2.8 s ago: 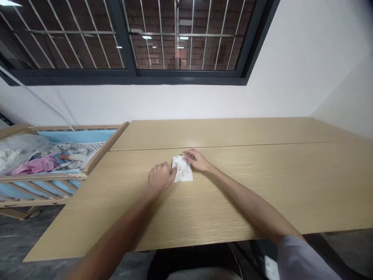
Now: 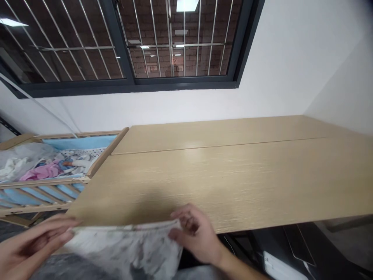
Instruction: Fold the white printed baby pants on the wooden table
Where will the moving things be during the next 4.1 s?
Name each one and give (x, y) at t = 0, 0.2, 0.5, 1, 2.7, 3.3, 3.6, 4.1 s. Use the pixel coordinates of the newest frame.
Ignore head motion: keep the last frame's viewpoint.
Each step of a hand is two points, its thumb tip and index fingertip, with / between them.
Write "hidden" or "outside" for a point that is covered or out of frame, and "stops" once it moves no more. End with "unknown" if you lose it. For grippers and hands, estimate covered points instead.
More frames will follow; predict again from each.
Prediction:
white printed baby pants: (128, 253) (164, 208) (175, 191) (179, 177) (162, 189) (158, 180) stops
right hand: (168, 238)/(169, 221) (197, 179)/(197, 173) (200, 151)/(198, 149) (195, 149)/(192, 148) (162, 151)/(163, 149) (141, 210)/(132, 192) (152, 209)/(142, 195) (159, 161)/(156, 153)

